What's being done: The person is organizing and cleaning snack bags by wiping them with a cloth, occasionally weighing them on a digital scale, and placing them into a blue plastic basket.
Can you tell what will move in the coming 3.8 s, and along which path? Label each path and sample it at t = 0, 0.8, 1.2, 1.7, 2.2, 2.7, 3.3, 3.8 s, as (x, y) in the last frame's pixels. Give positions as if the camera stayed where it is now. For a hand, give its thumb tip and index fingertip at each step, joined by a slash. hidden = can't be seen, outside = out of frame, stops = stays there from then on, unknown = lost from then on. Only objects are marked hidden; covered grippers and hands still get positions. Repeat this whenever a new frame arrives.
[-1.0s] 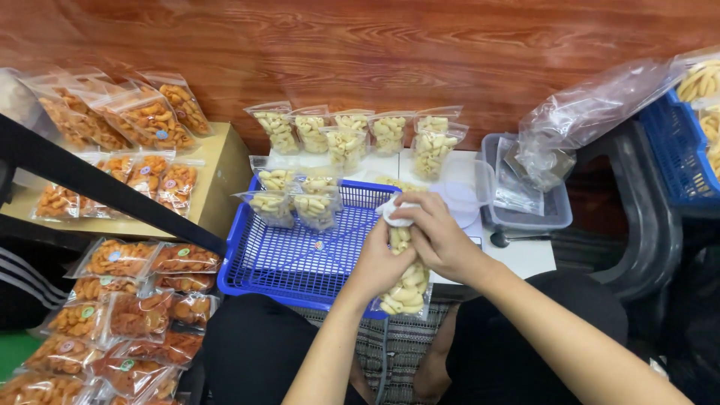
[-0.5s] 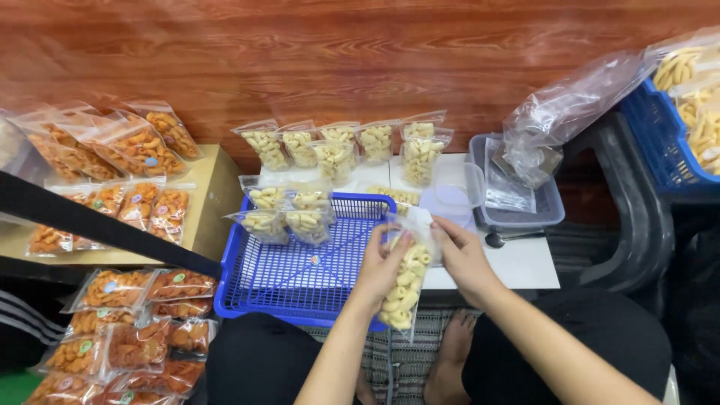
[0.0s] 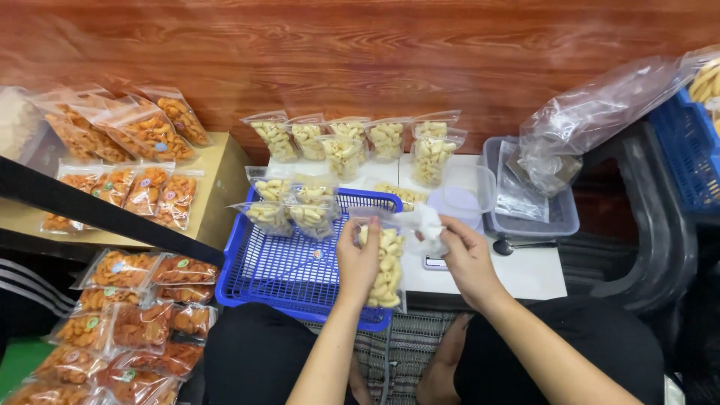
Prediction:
clear bag of pale snacks: (382, 263) (390, 261) (369, 272) (356, 266) (365, 242) (353, 207) stops
white wiping cloth: (428, 228) (396, 215) (380, 241) (365, 281) (404, 242) hidden hidden hidden
left hand: (381, 224)/(365, 218) (354, 205)/(373, 202) (349, 212)/(379, 215) (339, 211)/(359, 225) (361, 204)/(358, 206) (394, 344)/(381, 283) (393, 334)/(379, 280) (392, 307)/(397, 287)
right hand: (444, 233)/(428, 219) (405, 238)/(407, 217) (387, 262)/(381, 242) (378, 304)/(373, 284) (383, 230)/(378, 211) (361, 194)/(360, 192) (357, 200)/(360, 186) (367, 198)/(367, 180)

